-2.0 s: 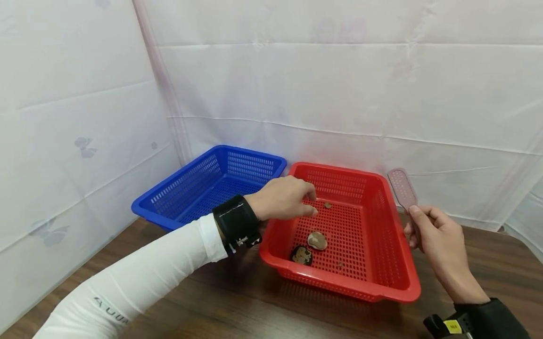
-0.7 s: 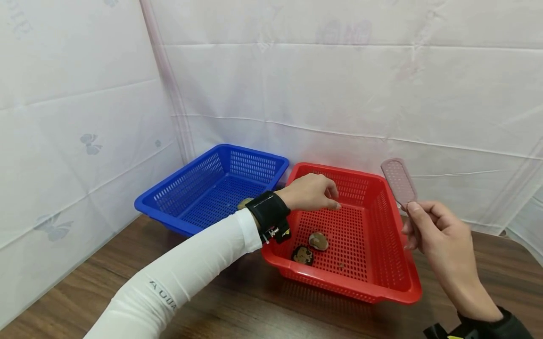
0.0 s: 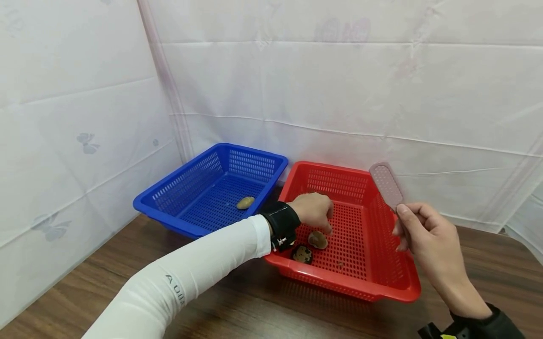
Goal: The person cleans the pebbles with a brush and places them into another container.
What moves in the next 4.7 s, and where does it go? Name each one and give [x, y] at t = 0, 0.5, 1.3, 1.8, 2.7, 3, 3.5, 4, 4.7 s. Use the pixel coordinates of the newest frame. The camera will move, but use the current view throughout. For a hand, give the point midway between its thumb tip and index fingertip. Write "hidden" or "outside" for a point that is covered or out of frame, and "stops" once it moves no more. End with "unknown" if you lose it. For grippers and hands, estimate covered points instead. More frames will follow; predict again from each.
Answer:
muddy white round pebble: [317, 240] [317, 240] [315, 242] [314, 242] [314, 243] [315, 242] [315, 236] [336, 224] [340, 207]
pink brush: [389, 189] [381, 194] [380, 193] [375, 195] stops
left hand: [325, 228] [317, 238] [316, 246] [314, 243] [316, 241] [316, 242] [316, 239] [330, 227] [337, 208]
right hand: [390, 213] [383, 216] [383, 216] [379, 218] stops

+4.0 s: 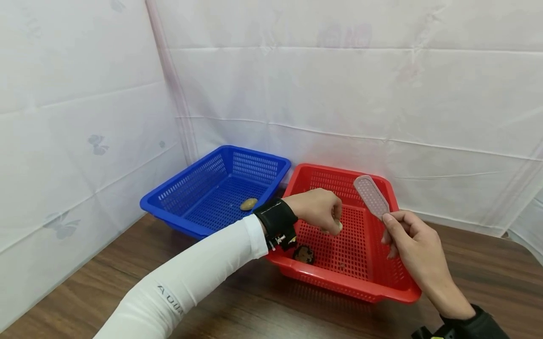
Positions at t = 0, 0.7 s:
muddy white round pebble: [337, 226] [340, 209]
left hand: [331, 228] [338, 210]

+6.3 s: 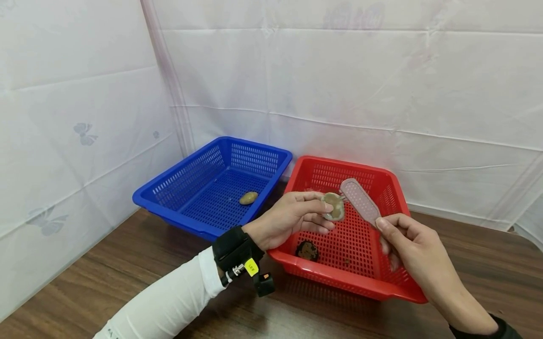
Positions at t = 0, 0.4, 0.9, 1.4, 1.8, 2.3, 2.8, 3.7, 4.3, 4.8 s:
pink brush: [362, 203] [355, 209] [366, 201] [362, 203] [356, 209] [364, 202] [357, 208] [358, 208] [363, 205] [353, 210]

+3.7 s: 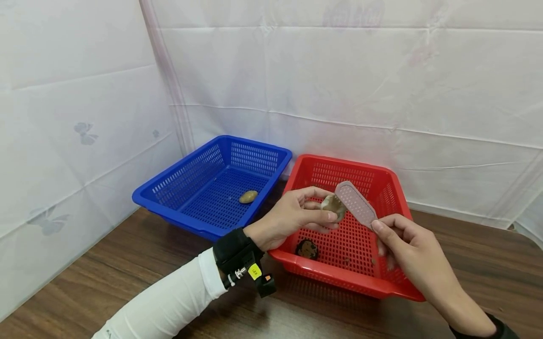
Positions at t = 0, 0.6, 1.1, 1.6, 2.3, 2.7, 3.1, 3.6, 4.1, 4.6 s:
pink brush: [358, 206] [363, 203] [353, 209] [361, 205] [365, 202] [368, 200] [360, 205] [366, 200] [360, 207] [360, 207]

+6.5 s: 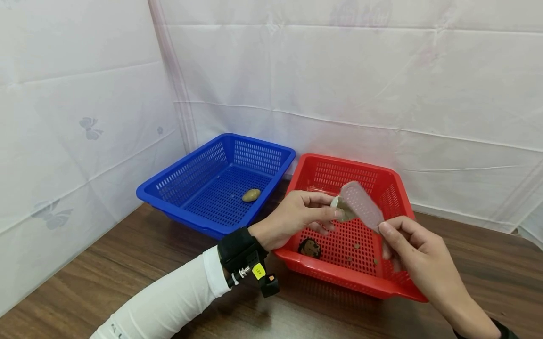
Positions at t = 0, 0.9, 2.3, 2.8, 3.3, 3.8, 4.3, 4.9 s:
muddy white round pebble: [342, 208] [346, 211] [348, 212] [336, 211] [339, 219] [345, 217] [338, 212] [336, 206]
pink brush: [365, 207] [367, 205] [371, 202] [356, 216] [354, 217] [361, 210] [358, 214] [358, 214]

